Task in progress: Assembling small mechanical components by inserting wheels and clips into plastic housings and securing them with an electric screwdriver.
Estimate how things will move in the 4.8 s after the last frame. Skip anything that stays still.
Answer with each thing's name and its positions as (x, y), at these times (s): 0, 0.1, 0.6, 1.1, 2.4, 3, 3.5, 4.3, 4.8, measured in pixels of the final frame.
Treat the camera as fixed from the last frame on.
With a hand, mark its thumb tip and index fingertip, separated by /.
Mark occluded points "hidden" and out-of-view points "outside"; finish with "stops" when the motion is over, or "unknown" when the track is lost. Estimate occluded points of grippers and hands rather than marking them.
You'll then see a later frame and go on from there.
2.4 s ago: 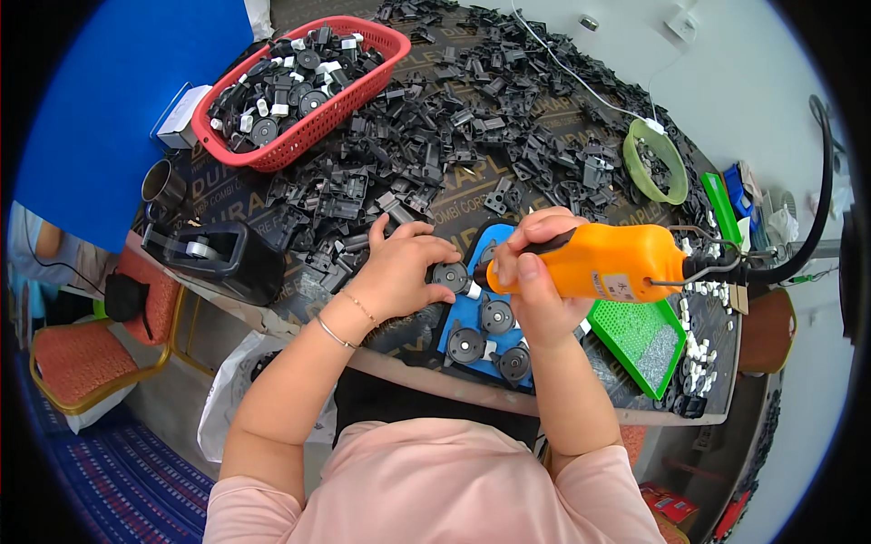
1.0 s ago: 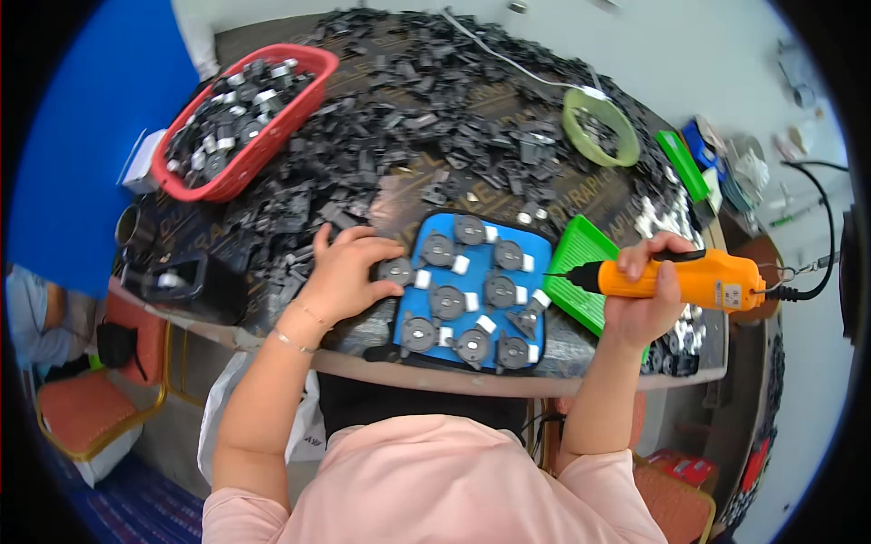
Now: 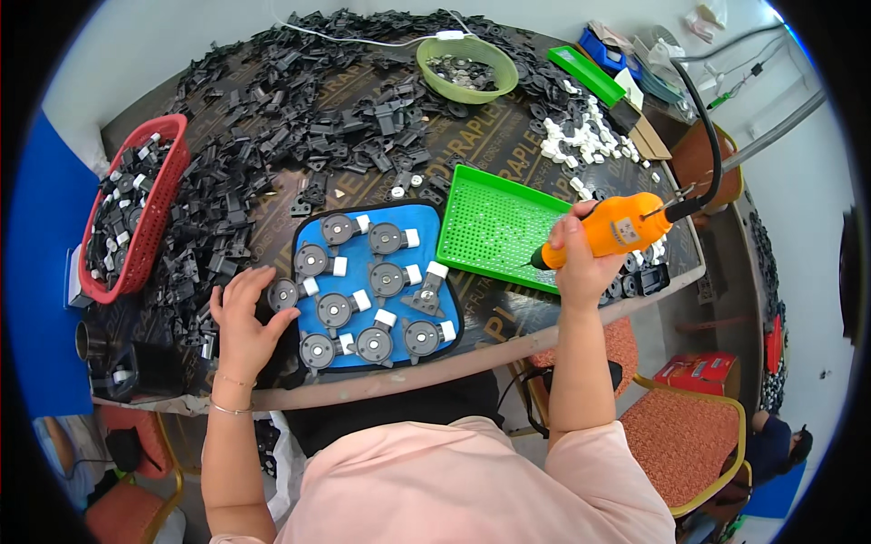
orange electric screwdriver: (606, 231) (611, 225) (424, 320) (369, 325) (637, 240) (648, 241) (669, 236) (505, 175) (474, 140)
round black cover disc: hidden hidden hidden hidden hidden hidden hidden (573, 162) (591, 175)
left hand: (292, 318)/(270, 279) (296, 321)/(271, 281) (335, 370)/(313, 333) (340, 368)/(319, 337) (403, 372)/(392, 332) (376, 278)/(372, 249) (451, 262)/(450, 222) (466, 235)/(461, 201) (412, 230)/(397, 196)
right hand: (570, 219)/(587, 203) (577, 212)/(593, 201) (345, 350)/(353, 299) (301, 354)/(302, 324) (610, 226)/(619, 207) (628, 230)/(638, 212) (670, 242)/(657, 205) (574, 176)/(575, 159) (584, 182)/(592, 173)

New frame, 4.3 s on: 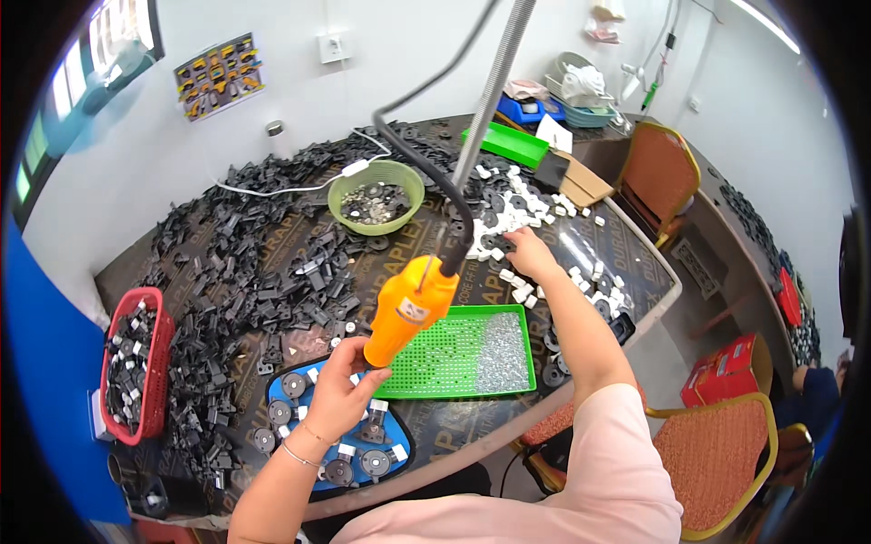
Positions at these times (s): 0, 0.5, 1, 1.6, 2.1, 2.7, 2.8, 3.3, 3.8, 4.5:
orange electric screwdriver: (408, 309) (363, 294) (343, 319) (335, 327) (349, 330) (380, 334) (380, 332) (417, 355) (456, 328) (455, 343)
round black cover disc: (505, 243) (527, 249) (530, 253) (377, 423) stops
left hand: (386, 373)/(375, 344) (336, 382)/(320, 356) (317, 403)/(296, 375) (310, 412)/(291, 383) (321, 415)/(302, 386) (344, 417)/(327, 386) (344, 416)/(328, 385) (384, 430)/(367, 398) (391, 440)/(368, 417) (392, 441)/(370, 420)
right hand: (509, 256)/(506, 239) (521, 259)/(528, 245) (523, 255)/(528, 242) (404, 441)/(390, 436) (404, 438)/(390, 434) (404, 440)/(384, 436) (404, 439)/(385, 436) (380, 420)/(364, 334) (442, 364)/(445, 286) (408, 352)/(421, 329)

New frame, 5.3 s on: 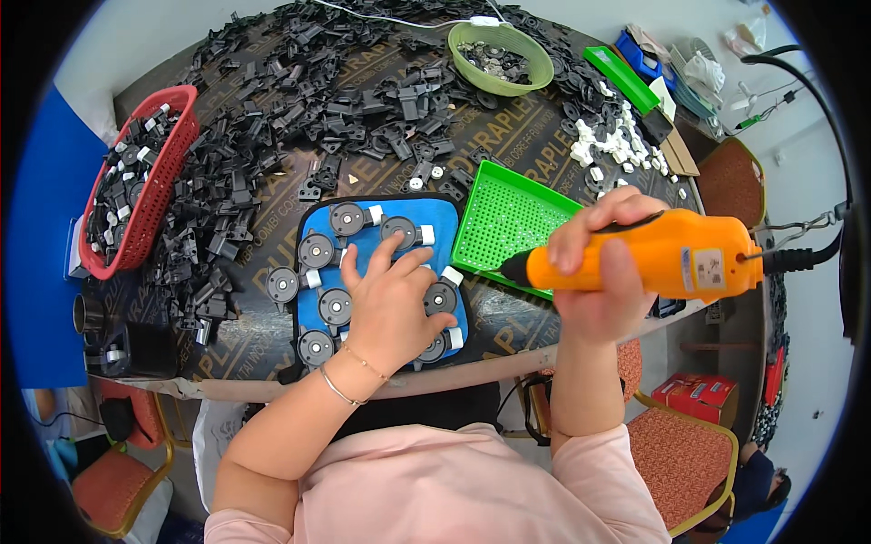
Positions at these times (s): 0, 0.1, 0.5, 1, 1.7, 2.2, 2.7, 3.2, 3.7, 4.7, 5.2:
orange electric screwdriver: (646, 256) (603, 265) (569, 258) (554, 242) (636, 251) (629, 249) (634, 296) (619, 280) (635, 242) (632, 308) (598, 296)
black housing with white clip: (440, 296) (439, 297) (441, 297) (442, 298) (481, 318) stops
round black cover disc: (440, 298) (439, 298) (442, 299) (443, 296) (477, 314) (482, 316) (483, 316) (482, 314) (480, 314) stops
left hand: (445, 324)/(431, 291) (445, 324)/(431, 290) (446, 318)/(432, 289) (442, 319)/(434, 287) (461, 333)/(472, 297) (480, 340)/(473, 301) (481, 339)/(475, 306) stops
right hand: (604, 244)/(616, 210) (537, 263)/(558, 226) (480, 258)/(506, 229) (483, 275)/(499, 228) (593, 239)/(610, 219) (588, 238)/(604, 222) (566, 295)/(589, 262) (556, 290)/(574, 252) (591, 231)/(606, 213) (564, 314)/(581, 273) (507, 307)/(531, 276)

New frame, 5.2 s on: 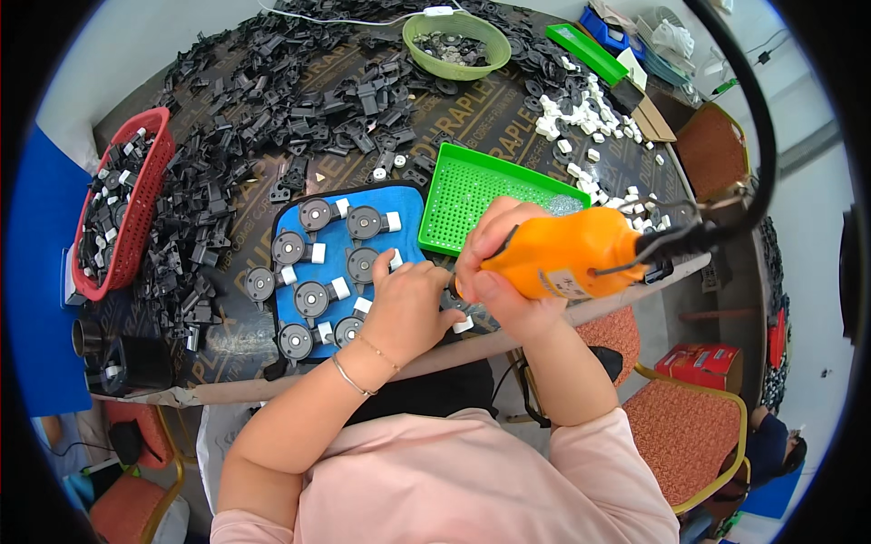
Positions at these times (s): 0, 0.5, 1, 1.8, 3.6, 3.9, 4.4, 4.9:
orange electric screwdriver: (555, 256) (608, 198) (593, 194) (512, 226) (568, 171) (566, 170) (555, 204) (450, 221)
round black cover disc: (450, 296) (469, 293) stops
round black wheel assembly with white clip: (362, 264) (362, 264) (362, 264) (387, 273) stops
left hand: (456, 314)/(448, 289) (469, 318)/(454, 283) (370, 298)/(354, 252) (394, 297)/(388, 259) (395, 296)/(384, 259) (395, 298)/(383, 258) (395, 298)/(386, 257) (397, 290)/(388, 257)
right hand: (461, 276)/(482, 243) (563, 194)/(579, 169) (546, 186)/(559, 167) (429, 246)/(448, 199) (517, 170)/(530, 148) (516, 169)/(529, 149) (485, 214)/(498, 175) (363, 265)/(373, 230)

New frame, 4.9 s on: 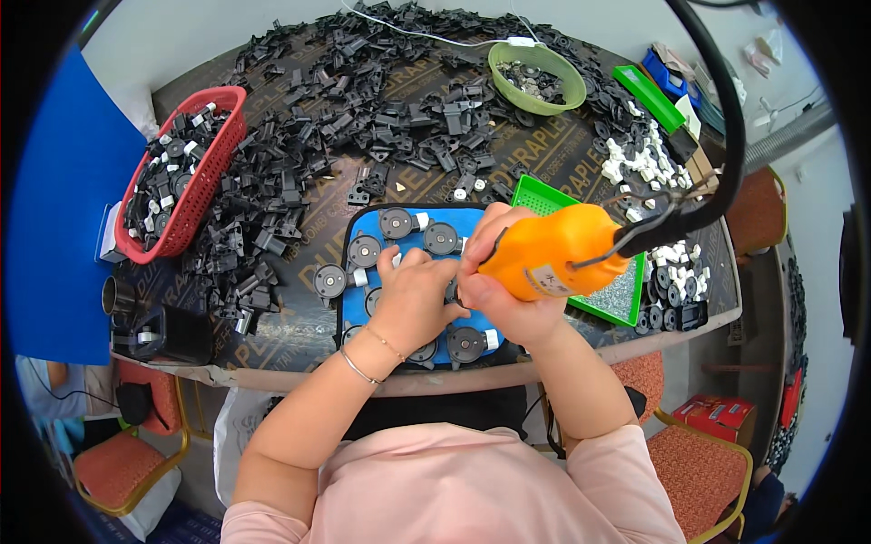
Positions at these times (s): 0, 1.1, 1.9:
orange electric screwdriver: (547, 254) (677, 242) (641, 219)
round black wheel assembly with white clip: (453, 290) (519, 302) (516, 302)
round black wheel assembly with white clip: (440, 238) (440, 238) (463, 292)
left hand: (461, 307)/(458, 274) (516, 324)/(514, 283) (455, 318)/(468, 272)
right hand: (460, 282)/(477, 251) (656, 231)/(666, 212) (606, 208)/(619, 195)

